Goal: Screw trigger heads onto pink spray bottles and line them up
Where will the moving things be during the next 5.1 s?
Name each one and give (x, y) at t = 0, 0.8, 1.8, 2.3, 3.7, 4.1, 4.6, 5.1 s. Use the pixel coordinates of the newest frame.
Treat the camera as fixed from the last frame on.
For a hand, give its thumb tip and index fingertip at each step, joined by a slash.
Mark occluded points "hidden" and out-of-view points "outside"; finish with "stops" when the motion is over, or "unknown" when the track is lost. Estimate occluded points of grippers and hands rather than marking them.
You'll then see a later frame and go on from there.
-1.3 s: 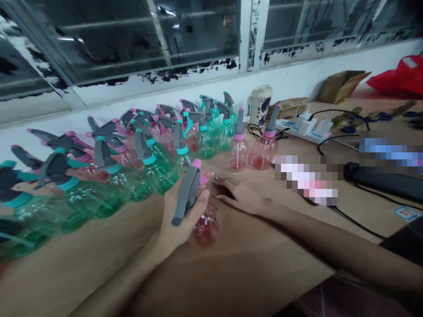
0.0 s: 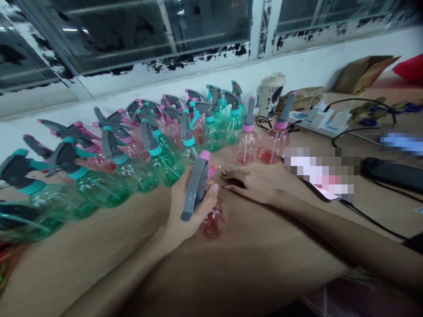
pink spray bottle with grey trigger: (208, 211) (208, 211) (207, 213) (206, 211) (176, 273) (211, 190) (192, 166) (192, 166)
left hand: (216, 186)/(215, 169) (215, 183)/(213, 175) (214, 185)/(213, 176) (216, 188)/(215, 170) (230, 201)/(212, 160) (213, 197)/(206, 178) (220, 206)/(220, 201) (221, 207)/(221, 202)
right hand: (228, 187)/(222, 179) (228, 188)/(222, 181) (229, 187)/(222, 181) (228, 187)/(222, 180) (194, 233)/(208, 200) (220, 180)/(231, 159) (214, 157)/(225, 144) (231, 143)/(238, 139)

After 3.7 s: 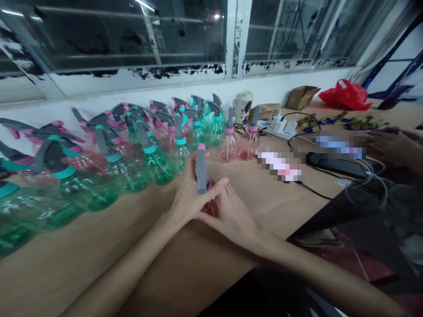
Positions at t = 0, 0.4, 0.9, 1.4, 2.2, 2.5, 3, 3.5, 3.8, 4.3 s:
pink spray bottle with grey trigger: (208, 195) (211, 170) (195, 153) (195, 153) (195, 153) (195, 153) (195, 153) (195, 153) (195, 153) (200, 149)
pink spray bottle with grey trigger: (229, 144) (229, 144) (229, 144) (229, 144) (226, 147) (232, 157) (208, 198) (185, 222) stops
left hand: (224, 180)/(207, 151) (207, 186)/(199, 172) (212, 195)/(211, 190) (213, 196)/(213, 192) (213, 196)/(213, 192) (211, 195)/(212, 191) (218, 190)/(204, 163) (190, 195)/(193, 174) (193, 194)/(195, 175) (193, 193)/(196, 174)
right hand: (196, 212)/(204, 187) (210, 173)/(218, 155) (204, 155)/(212, 144) (218, 143)/(223, 140) (223, 136)/(231, 134) (229, 147)/(237, 144) (203, 210)/(205, 194) (214, 204)/(209, 181) (199, 190)/(201, 177) (202, 155)/(213, 141)

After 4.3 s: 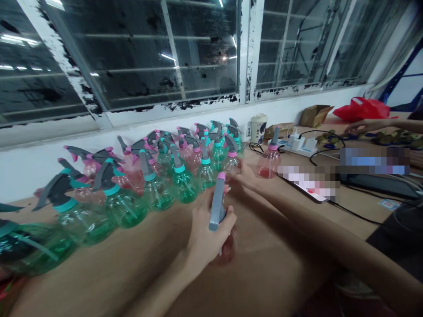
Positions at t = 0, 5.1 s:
pink spray bottle with grey trigger: (223, 234) (231, 226)

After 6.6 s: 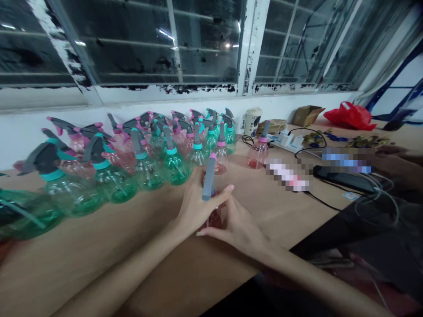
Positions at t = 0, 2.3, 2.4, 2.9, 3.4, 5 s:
pink spray bottle with grey trigger: (213, 210) (236, 154) stops
pink spray bottle with grey trigger: (259, 152) (260, 175) (251, 187) (182, 227) (182, 224) (179, 220)
left hand: (226, 185)/(218, 170) (221, 202)/(218, 192) (224, 201)/(216, 184) (196, 194)/(199, 182) (187, 201)/(197, 185) (196, 192)/(195, 193)
right hand: (201, 238)/(212, 201) (252, 173)/(262, 169) (246, 180)/(256, 174) (162, 259)/(184, 201) (210, 194)/(205, 191) (213, 193)/(208, 183)

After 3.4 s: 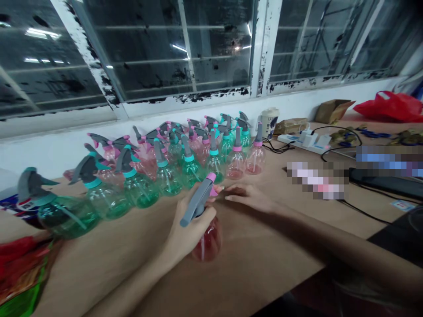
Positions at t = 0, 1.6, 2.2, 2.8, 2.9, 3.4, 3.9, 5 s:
left hand: (208, 207)/(217, 191) (216, 199)/(216, 199) (212, 200)/(213, 189) (215, 199)/(212, 204) (214, 198)/(210, 207) (212, 199)/(217, 188) (214, 199)/(214, 203) (216, 203)/(219, 192)
right hand: (228, 199)/(223, 196) (231, 197)/(225, 187) (231, 200)/(226, 187) (231, 200)/(227, 192) stops

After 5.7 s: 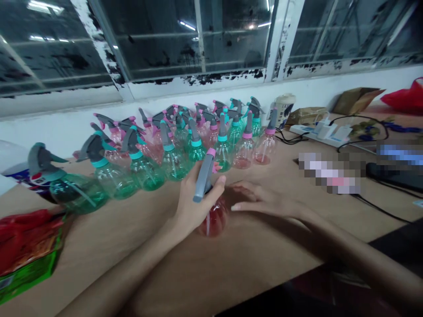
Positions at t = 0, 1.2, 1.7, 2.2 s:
pink spray bottle with grey trigger: (211, 209) (294, 150) (293, 147) (291, 144)
left hand: (222, 178)/(219, 168) (222, 206)/(223, 195) (221, 207)/(223, 196) (140, 191)/(135, 187)
right hand: (236, 208)/(228, 187) (287, 147)/(297, 142) unknown

